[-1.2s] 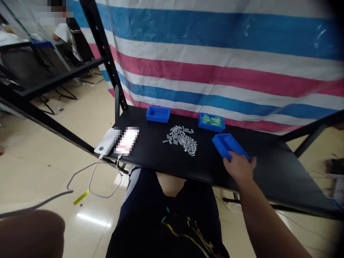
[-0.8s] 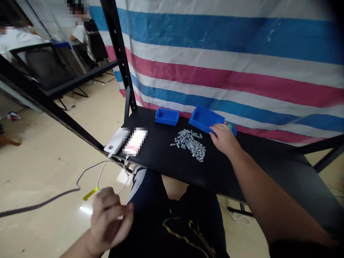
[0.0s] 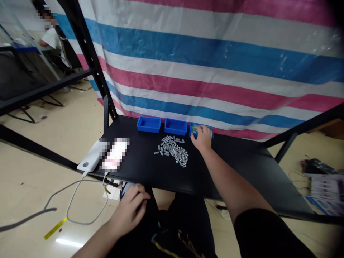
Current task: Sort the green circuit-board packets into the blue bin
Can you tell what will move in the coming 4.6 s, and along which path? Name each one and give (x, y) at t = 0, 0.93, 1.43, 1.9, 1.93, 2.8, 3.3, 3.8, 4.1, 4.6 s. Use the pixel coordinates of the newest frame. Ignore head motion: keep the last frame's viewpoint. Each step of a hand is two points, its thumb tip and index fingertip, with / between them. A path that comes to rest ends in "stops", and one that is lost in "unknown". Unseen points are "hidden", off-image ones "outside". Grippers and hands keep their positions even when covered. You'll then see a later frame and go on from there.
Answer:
blue plastic bin: (201, 131) (206, 133) (206, 142) (206, 148) (206, 148) (213, 147) (198, 147) (186, 147) (191, 144) (213, 140)
bunch of green circuit-board packets: (196, 130) (205, 131) (205, 140) (205, 145) (206, 145) (212, 145) (189, 149) (179, 155) (179, 151) (179, 151)
left hand: (142, 201)/(150, 197) (161, 138)/(159, 130) (173, 165)/(173, 148) (173, 165)/(172, 149) (173, 165)/(172, 149) (174, 166)/(171, 149) (189, 174)/(185, 158) (186, 171)/(176, 147) (184, 169)/(176, 147) (181, 168)/(178, 150)
right hand: (193, 135)/(194, 129) (207, 138)/(210, 137) (210, 148)/(213, 149) (215, 151)/(217, 153) (215, 150)/(218, 153) (211, 154)/(227, 148) (194, 160)/(205, 147) (192, 161)/(192, 153) (196, 158)/(199, 152) (218, 150)/(227, 149)

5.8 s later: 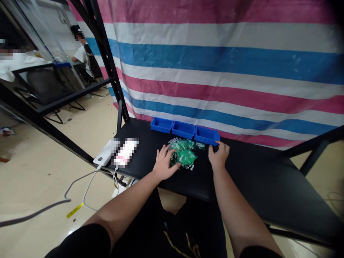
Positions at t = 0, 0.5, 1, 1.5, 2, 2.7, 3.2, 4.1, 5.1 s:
green circuit-board packet: hidden hidden hidden hidden hidden (208, 162) (215, 160) (205, 137) hidden
left hand: (178, 163)/(176, 150) (177, 129)/(179, 126) (177, 130)/(178, 127) (184, 179)/(184, 163) (177, 164)/(171, 147) (134, 154)/(127, 145) (134, 151)/(127, 144) (152, 162)/(154, 161) (153, 163)/(155, 163)
right hand: (210, 146)/(214, 142) (189, 156)/(191, 145) (189, 156)/(189, 147) (199, 151)/(200, 149) (185, 169)/(185, 161) (205, 161)/(207, 160) (212, 160)/(216, 161) (206, 143)/(205, 139) (211, 132)/(214, 133)

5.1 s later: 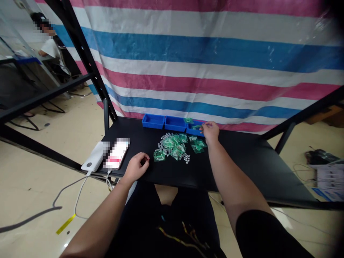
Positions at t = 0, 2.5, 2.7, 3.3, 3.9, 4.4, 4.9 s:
green circuit-board packet: (199, 145) (199, 145) (198, 145) (203, 121) hidden hidden hidden
green circuit-board packet: (198, 148) (198, 148) (198, 148) (198, 148) (199, 150) (201, 141) (195, 128)
left hand: (148, 160)/(149, 160) (149, 159)/(150, 159) (149, 160)/(150, 160) (148, 160)/(150, 159) (132, 148)/(131, 146) (125, 147)/(119, 140) (119, 154)/(112, 144)
right hand: (201, 123)/(203, 124) (209, 138)/(207, 130) (206, 150)/(200, 143) (209, 124)/(207, 121) (197, 149)/(197, 141) (198, 138)/(201, 134) (196, 131)/(199, 130)

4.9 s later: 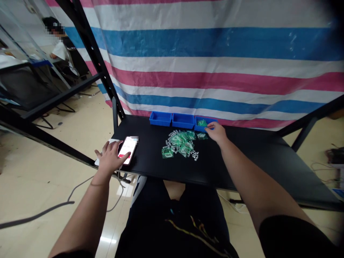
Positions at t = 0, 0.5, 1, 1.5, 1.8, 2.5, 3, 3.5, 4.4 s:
green circuit-board packet: (202, 135) (202, 135) (202, 135) (202, 135) (202, 135) (202, 135) (202, 135) (202, 135) (204, 124)
left hand: (129, 151)/(122, 142) (129, 163)/(124, 150) (135, 158)/(129, 145) (128, 165)/(120, 151) (128, 164)/(121, 150) (128, 163)/(120, 152) stops
right hand: (205, 128)/(207, 127) (211, 138)/(211, 138) (206, 142)/(206, 141) (202, 150)/(200, 146) (198, 150)/(198, 142) (190, 151)/(188, 146) (196, 147)/(193, 146) (207, 122)/(206, 119) (210, 128)/(206, 125)

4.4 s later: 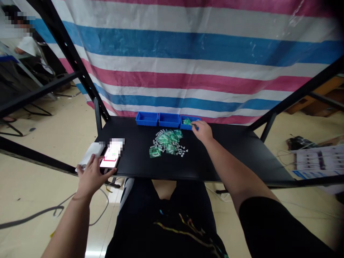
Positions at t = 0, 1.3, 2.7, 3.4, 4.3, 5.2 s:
green circuit-board packet: hidden hidden hidden hidden (170, 135) (197, 134)
right hand: (194, 126)/(190, 123) (190, 122)/(191, 122) (191, 123)/(191, 123) (188, 124)/(184, 120) (173, 134)/(170, 131) (198, 132)/(200, 131)

